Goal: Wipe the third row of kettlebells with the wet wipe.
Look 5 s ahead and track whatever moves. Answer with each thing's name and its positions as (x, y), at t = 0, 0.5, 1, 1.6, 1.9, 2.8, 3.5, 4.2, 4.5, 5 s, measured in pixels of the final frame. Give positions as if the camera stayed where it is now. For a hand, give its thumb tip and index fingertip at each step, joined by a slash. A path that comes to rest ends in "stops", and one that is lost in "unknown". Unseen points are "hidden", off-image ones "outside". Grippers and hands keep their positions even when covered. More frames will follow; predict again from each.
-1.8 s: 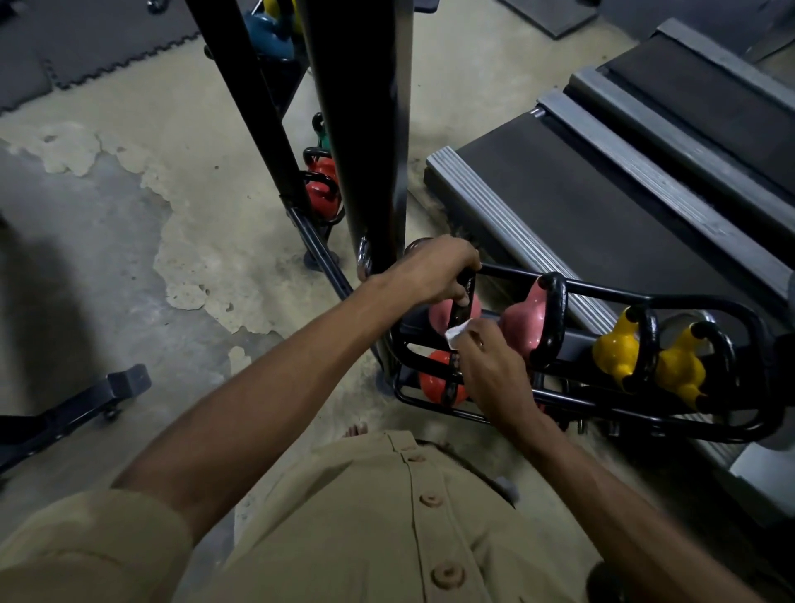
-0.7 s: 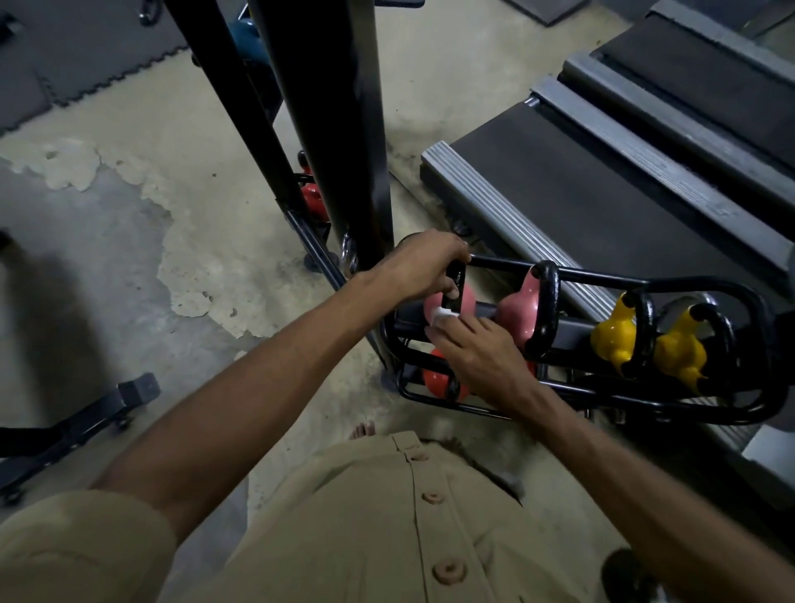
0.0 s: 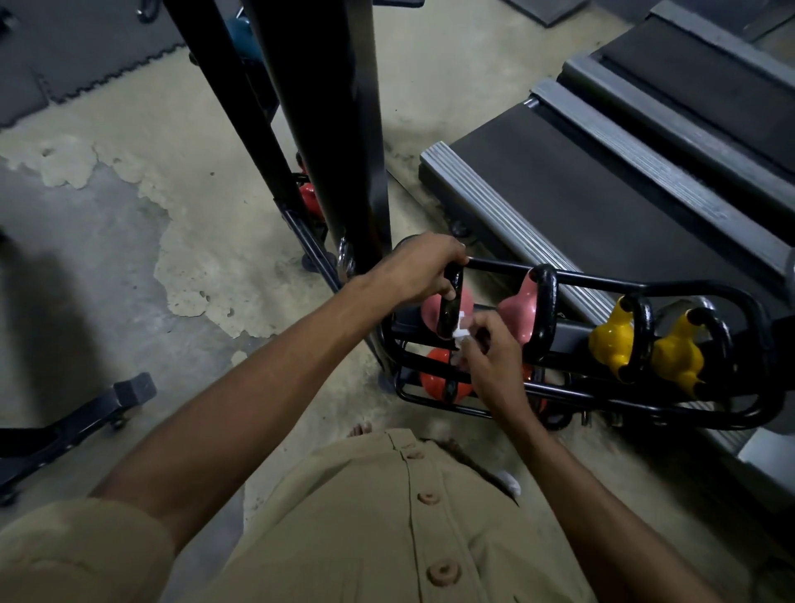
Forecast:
white wet wipe: (462, 329) (464, 310) (466, 316) hidden hidden (462, 300) (560, 245) (545, 265) (561, 298) (562, 282)
left hand: (449, 293)/(462, 257) (457, 332)/(431, 274) (453, 334)/(434, 282) (455, 333)/(450, 320) (456, 329)/(450, 320) (451, 333)/(450, 319) (508, 308)/(502, 264) (533, 342)/(555, 280) (543, 349)/(543, 287) (545, 348)/(548, 285)
right hand: (464, 334)/(464, 332) (464, 310)/(455, 313) (469, 305)/(458, 301) (433, 295)/(428, 294) (440, 270)/(448, 276) (462, 303)/(448, 299) (563, 248)/(560, 252) (551, 273)/(541, 283) (558, 299)/(553, 293) (562, 285)/(560, 281)

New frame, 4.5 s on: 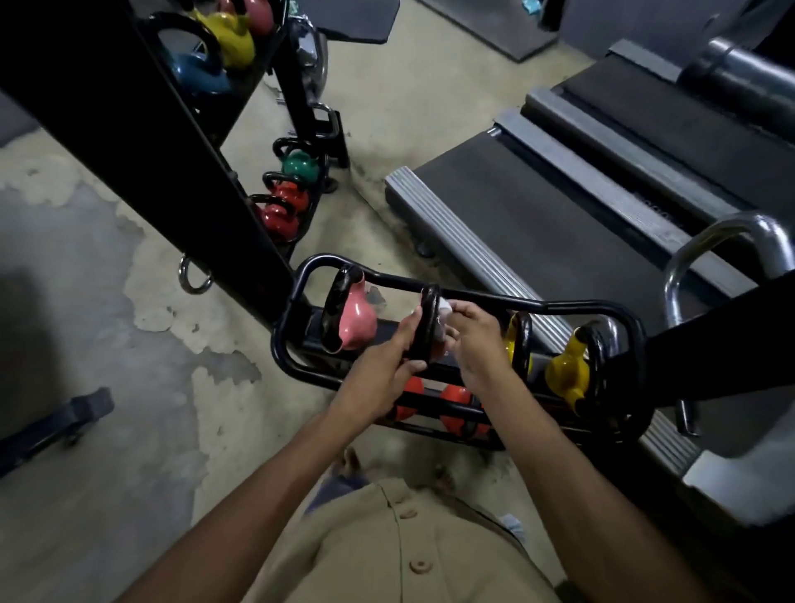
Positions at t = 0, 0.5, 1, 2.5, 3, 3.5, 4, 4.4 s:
white wet wipe: (443, 315) (448, 299) hidden hidden (428, 304) (433, 292) (439, 330) (430, 318)
left hand: (421, 364)/(419, 304) (423, 362)/(423, 302) (410, 366)/(419, 306) (417, 361)/(415, 341) (421, 360)/(416, 332) (421, 363)/(420, 344) (410, 373)/(417, 351) (399, 360)/(414, 350)
right hand: (441, 315)/(437, 310) (448, 302)/(445, 298) (416, 298)/(426, 306) (418, 307)/(427, 314) (438, 305)/(427, 302) (423, 304)/(422, 304) (439, 323)/(436, 322) (421, 327)/(422, 324)

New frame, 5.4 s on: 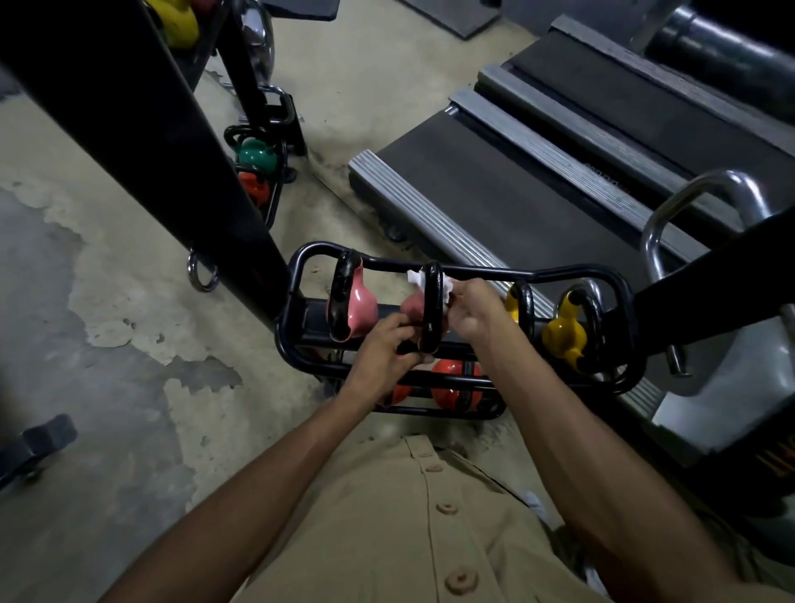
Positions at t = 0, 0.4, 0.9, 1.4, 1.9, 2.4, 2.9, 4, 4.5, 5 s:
white wet wipe: (431, 283) (434, 318) (415, 308) (444, 336) (429, 335) (416, 310) (448, 335) (430, 267) (447, 322) (444, 235)
left hand: (429, 358)/(426, 339) (425, 356)/(427, 337) (416, 339)/(421, 332) (430, 358)/(427, 341) (425, 357)/(426, 335) (408, 339)/(413, 325) (424, 354)/(425, 337) (438, 340)/(425, 301) (435, 341)/(425, 334) (438, 340)/(428, 333)
right hand: (445, 290)/(428, 286) (449, 312)/(439, 317) (416, 337)/(417, 330) (452, 333)/(438, 314) (431, 346)/(432, 345) (424, 342)/(417, 328) (447, 355)/(449, 353) (433, 285)/(432, 296) (450, 314)/(449, 321) (423, 278)/(425, 275)

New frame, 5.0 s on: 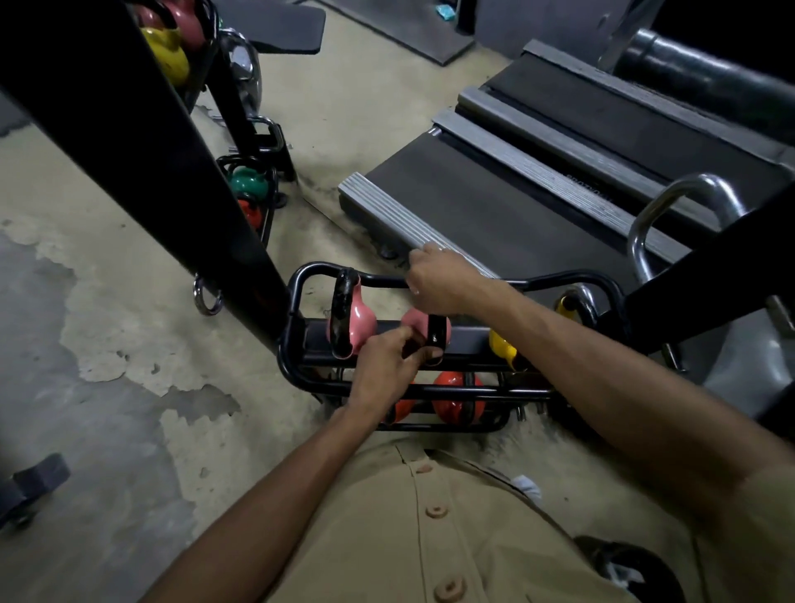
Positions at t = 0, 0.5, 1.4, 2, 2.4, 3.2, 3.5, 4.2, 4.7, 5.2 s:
white wet wipe: (439, 249) (439, 323) (524, 274) (525, 306) (523, 287) (533, 324) (533, 304) (530, 323) (527, 305) (532, 325)
left hand: (440, 351)/(429, 345) (432, 349)/(427, 344) (544, 351)/(518, 312) (538, 344)/(528, 321) (536, 346)/(517, 334) (533, 346)/(521, 337) (532, 348)/(524, 338) (527, 350)/(521, 341) (524, 373)/(522, 348) (525, 371)/(526, 353)
right hand: (421, 291)/(423, 289) (442, 337)/(439, 324) (525, 272)/(528, 282) (525, 308)/(523, 307) (519, 284)/(523, 294) (529, 311)/(518, 310) (525, 302)/(528, 302) (531, 316)/(532, 316) (526, 304)/(527, 302) (529, 316)/(533, 316)

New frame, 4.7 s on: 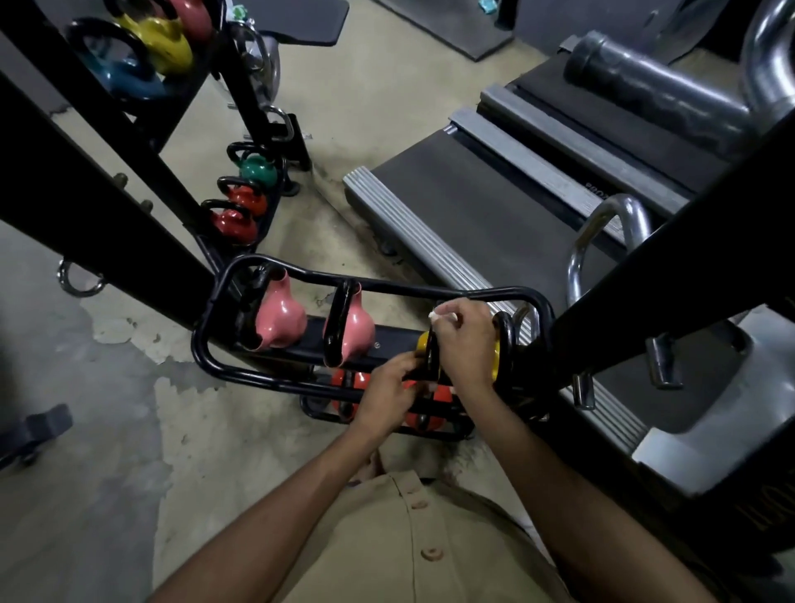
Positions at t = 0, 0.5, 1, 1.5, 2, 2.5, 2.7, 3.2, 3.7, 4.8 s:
white wet wipe: (439, 318) (446, 339) (446, 345) (447, 352) (423, 300) (443, 353) (444, 350) (444, 358) (436, 378) (443, 378)
left hand: (431, 387)/(435, 362) (432, 386)/(438, 367) (434, 387)/(434, 370) (434, 385)/(434, 367) (426, 389)/(427, 364) (425, 390)/(432, 365) (418, 386)/(426, 359) (435, 333)/(444, 307) (436, 333)/(445, 306) (432, 349)/(445, 304)
right hand: (439, 317)/(438, 315) (445, 330)/(447, 330) (422, 336)/(428, 337) (446, 344)/(444, 343) (415, 331)/(424, 333) (444, 343)/(442, 342) (448, 347)/(437, 347) (441, 376)/(437, 374) (443, 370)/(444, 357) (443, 376)/(444, 377)

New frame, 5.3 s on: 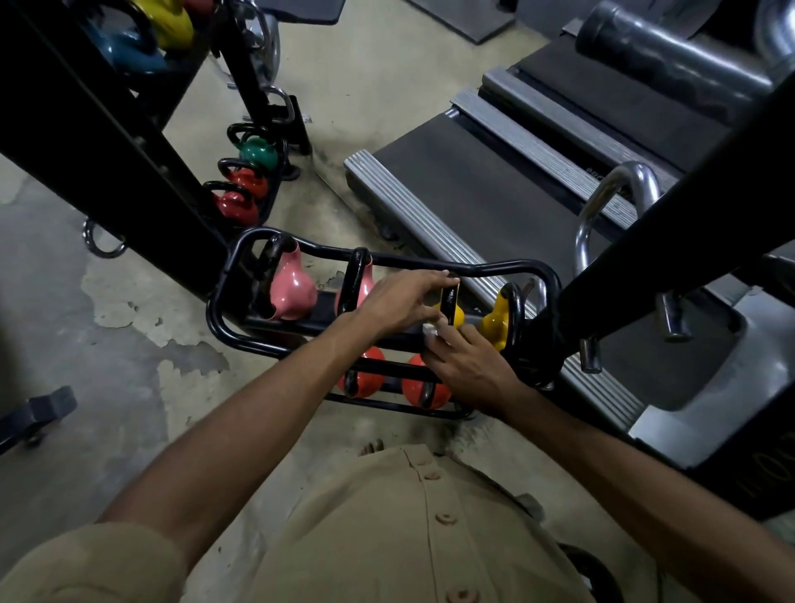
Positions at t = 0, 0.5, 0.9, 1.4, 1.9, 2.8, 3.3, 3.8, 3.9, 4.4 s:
white wet wipe: (430, 329) (432, 333) (441, 335) (464, 344) (459, 338) (445, 329) (461, 289) (457, 288) (456, 311) (513, 324)
left hand: (442, 313)/(457, 273) (436, 310)/(454, 271) (453, 317)/(455, 272) (453, 319)/(456, 271) (451, 322)/(458, 274) (447, 323)/(457, 276) (444, 326)/(451, 260) (443, 328)/(447, 251) (444, 326)/(448, 255) (514, 321)/(510, 315)
right hand: (438, 355)/(429, 344) (442, 364)/(439, 352) (446, 357)/(442, 352) (457, 361)/(457, 361) (458, 332)/(458, 331) (453, 336)/(437, 335) (466, 291)/(455, 284) (460, 285)/(457, 283) (458, 306)/(459, 303) (519, 302)/(525, 299)

